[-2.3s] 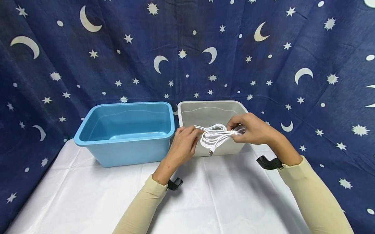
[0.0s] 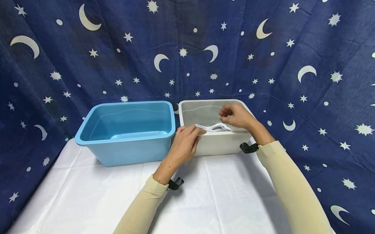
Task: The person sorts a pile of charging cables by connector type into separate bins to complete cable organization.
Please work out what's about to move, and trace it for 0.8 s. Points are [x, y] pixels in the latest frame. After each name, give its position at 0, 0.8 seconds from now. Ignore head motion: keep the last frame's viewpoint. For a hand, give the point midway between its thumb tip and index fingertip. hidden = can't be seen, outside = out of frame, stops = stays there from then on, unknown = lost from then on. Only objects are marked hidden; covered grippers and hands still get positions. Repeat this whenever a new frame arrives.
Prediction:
right hand: [223, 118] [231, 123]

